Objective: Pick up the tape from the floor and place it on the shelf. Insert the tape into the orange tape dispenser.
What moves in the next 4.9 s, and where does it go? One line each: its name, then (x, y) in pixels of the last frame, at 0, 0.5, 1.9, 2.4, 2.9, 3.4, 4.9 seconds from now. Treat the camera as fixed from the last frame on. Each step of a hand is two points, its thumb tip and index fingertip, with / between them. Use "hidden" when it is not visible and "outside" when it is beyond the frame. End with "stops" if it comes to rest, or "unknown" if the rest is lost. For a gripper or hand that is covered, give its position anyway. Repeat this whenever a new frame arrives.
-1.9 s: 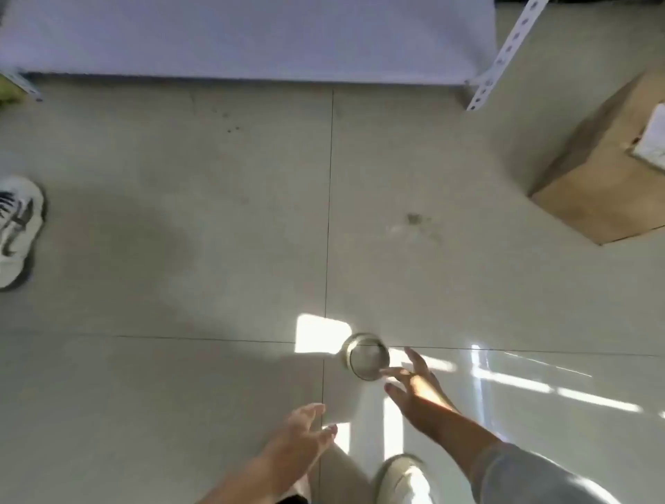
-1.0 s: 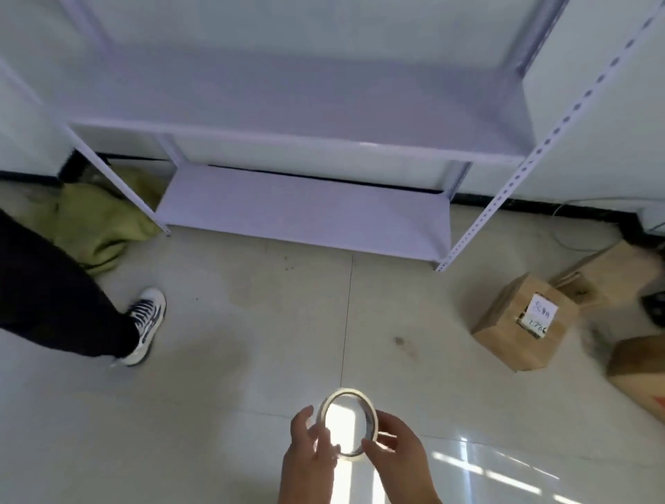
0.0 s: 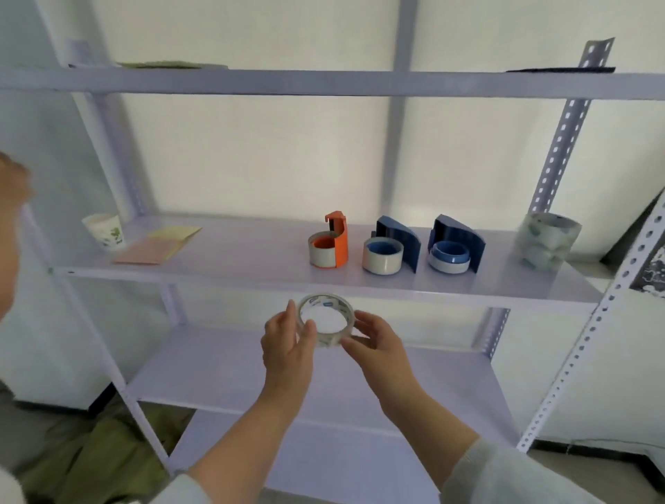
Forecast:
narrow clear tape roll: (325, 319) (275, 245) (287, 240) (289, 243) (254, 229) (318, 206) (335, 239)
used-up tape roll with patterned core: (323, 249) (323, 249) (335, 234) (326, 234) (302, 261) (287, 257) (287, 257)
left hand: (308, 315)/(292, 297) (265, 232)/(262, 241) (332, 223)/(321, 214) (300, 243)/(276, 220) (272, 227)/(233, 215) (331, 217)/(298, 193) (343, 235)/(353, 234)
right hand: (342, 338)/(350, 311) (283, 263)/(289, 244) (336, 244)/(347, 216) (312, 244)/(332, 212) (293, 263)/(309, 236) (332, 215)/(330, 198) (350, 249)/(349, 236)

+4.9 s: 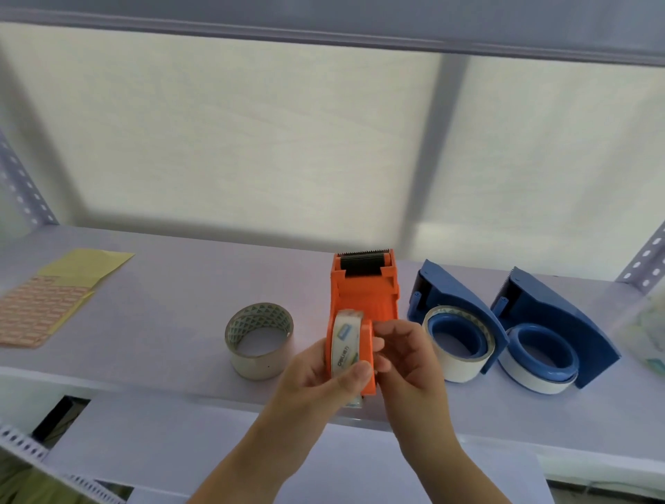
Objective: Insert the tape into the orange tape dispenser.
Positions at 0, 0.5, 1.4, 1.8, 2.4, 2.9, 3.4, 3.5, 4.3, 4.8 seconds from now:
narrow clear tape roll: (347, 351) (360, 357) (374, 386) (378, 391) (382, 402) (372, 411) (353, 426) (355, 426) (334, 435) (298, 395)
orange tape dispenser: (364, 317) (374, 317) (370, 326) (373, 333) (374, 350) (387, 373) (394, 394) (396, 394) (388, 412) (351, 367)
left hand: (368, 369)/(383, 347) (383, 399)/(397, 356) (406, 414)/(402, 400) (402, 422)/(408, 387) (395, 436)/(398, 404) (395, 469)/(403, 416) (386, 453)/(388, 444) (373, 476)/(391, 452) (347, 462)/(351, 470) (265, 341)/(291, 395)
right hand: (373, 357)/(374, 337) (353, 382)/(363, 314) (369, 357)/(372, 346) (389, 331)/(386, 339) (426, 301)/(425, 310) (428, 283)/(426, 294) (452, 255)/(448, 262) (465, 246)/(462, 255) (516, 242)/(510, 246) (451, 348)/(429, 340)

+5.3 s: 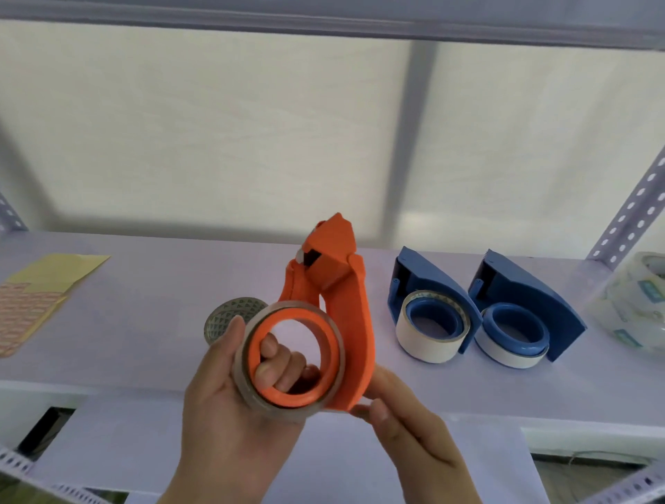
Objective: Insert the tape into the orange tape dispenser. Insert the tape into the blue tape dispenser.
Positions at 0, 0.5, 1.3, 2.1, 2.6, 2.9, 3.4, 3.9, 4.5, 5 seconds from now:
narrow clear tape roll: (290, 361) (318, 358) (326, 334) (332, 337) stops
orange tape dispenser: (318, 317) (335, 319) (339, 302) stops
used-up tape roll with patterned core: (432, 327) (432, 327) (432, 327) (432, 327) (431, 325) (421, 324) (423, 309) (322, 291) (230, 308) (237, 298)
left hand: (241, 318)/(269, 358) (277, 319)/(319, 344) (333, 356)/(331, 339) (351, 356)/(296, 303) (433, 355)/(423, 300) (428, 348)/(405, 299) (440, 337)/(399, 282) (307, 265)/(293, 244) (196, 297)/(216, 278) (205, 287)/(217, 267)
right hand: (361, 405)/(345, 358) (337, 410)/(348, 344) (341, 357)/(343, 326) (424, 363)/(437, 335) (423, 359)/(455, 319) (409, 360)/(443, 315) (404, 352)/(445, 292) (296, 383)/(343, 294) (226, 380)/(263, 297) (237, 368)/(263, 292)

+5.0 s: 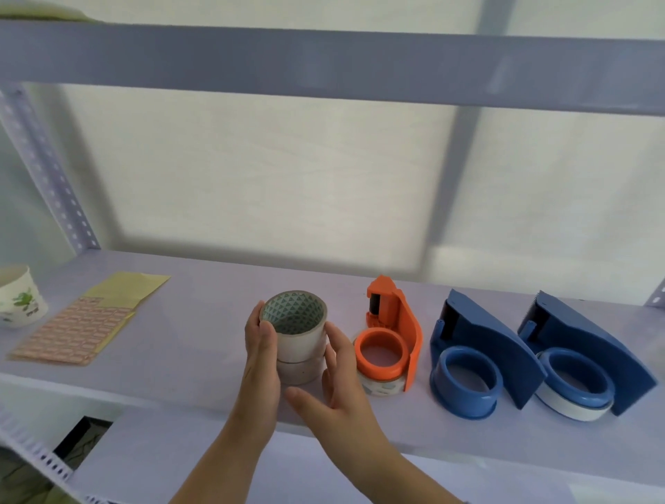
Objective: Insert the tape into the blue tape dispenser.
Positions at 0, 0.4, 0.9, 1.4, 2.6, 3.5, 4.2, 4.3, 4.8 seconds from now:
blue tape dispenser: (481, 354) (481, 354) (481, 354) (481, 354) (481, 354) (481, 354) (498, 386) (505, 388) (506, 394)
wide clear tape roll: outside outside outside outside (502, 350) (464, 373) (498, 417) (503, 419) (512, 432)
left hand: (275, 315)/(278, 295) (261, 318)/(247, 287) (419, 333)/(387, 268) outside (514, 392)/(463, 360) (471, 407)/(463, 382) (573, 442)/(544, 407) (587, 443)/(548, 408) (588, 463)/(548, 416)
right hand: (294, 396)/(319, 322) (298, 392)/(330, 321) (468, 342)/(483, 304) outside (548, 408)/(569, 385) (481, 398)/(470, 382) (604, 459)/(581, 390) (597, 448)/(577, 378) (548, 419)/(547, 418)

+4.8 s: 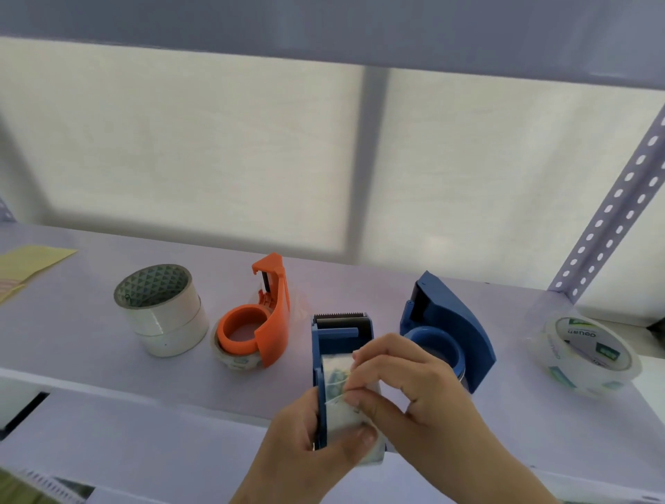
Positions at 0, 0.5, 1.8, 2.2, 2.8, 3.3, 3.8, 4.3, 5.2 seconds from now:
blue tape dispenser: (341, 369) (334, 367) (349, 380) (348, 392) (348, 392) (348, 394) (359, 400) (337, 396) (346, 408)
wide clear tape roll: (350, 405) (350, 397) (368, 414) (358, 415) (357, 416) (356, 415) (358, 433) (334, 429) (343, 441)
left hand: (376, 433)/(365, 389) (372, 426)/(354, 391) (396, 455)/(379, 394) (383, 463)/(366, 400) (382, 458)/(369, 394) (378, 454)/(367, 397) (387, 490)/(382, 402) (351, 467)/(354, 418) (365, 477)/(368, 419)
right hand: (346, 391)/(342, 390) (322, 410)/(334, 393) (389, 330)/(391, 336) (375, 330)/(383, 322) (360, 413)/(357, 379) (364, 366)/(366, 367) (397, 301)/(410, 298) (409, 361)/(375, 367) (409, 345)/(377, 353)

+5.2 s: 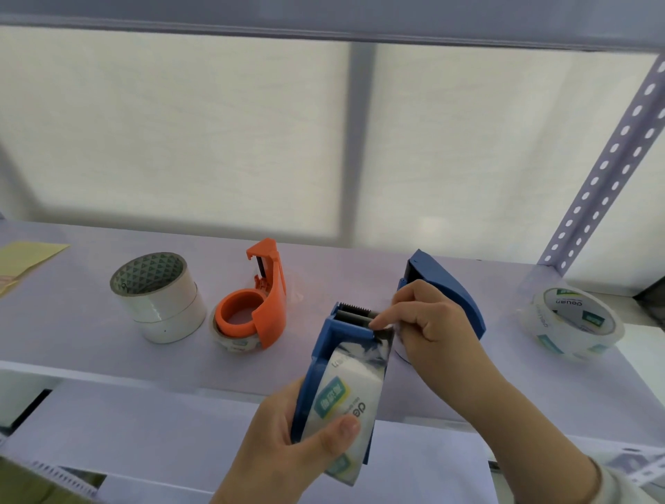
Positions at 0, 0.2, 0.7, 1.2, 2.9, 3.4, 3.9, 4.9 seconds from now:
blue tape dispenser: (343, 379) (340, 384) (320, 406) (320, 413) (332, 374) (312, 359) (295, 345) (345, 311)
wide clear tape roll: (342, 412) (338, 414) (314, 420) (315, 424) (299, 415) (275, 401) (237, 380) (328, 335)
left hand: (361, 436)/(363, 386) (357, 436)/(361, 390) (337, 392)/(335, 387) (337, 416)/(341, 404) (315, 484)/(323, 402) unknown
right hand: (402, 319)/(371, 328) (394, 319)/(361, 330) (375, 343)/(344, 335) (365, 330)/(330, 328) (416, 262)/(383, 259) (388, 305)/(365, 295) (339, 341)/(317, 316) (369, 315)/(347, 299)

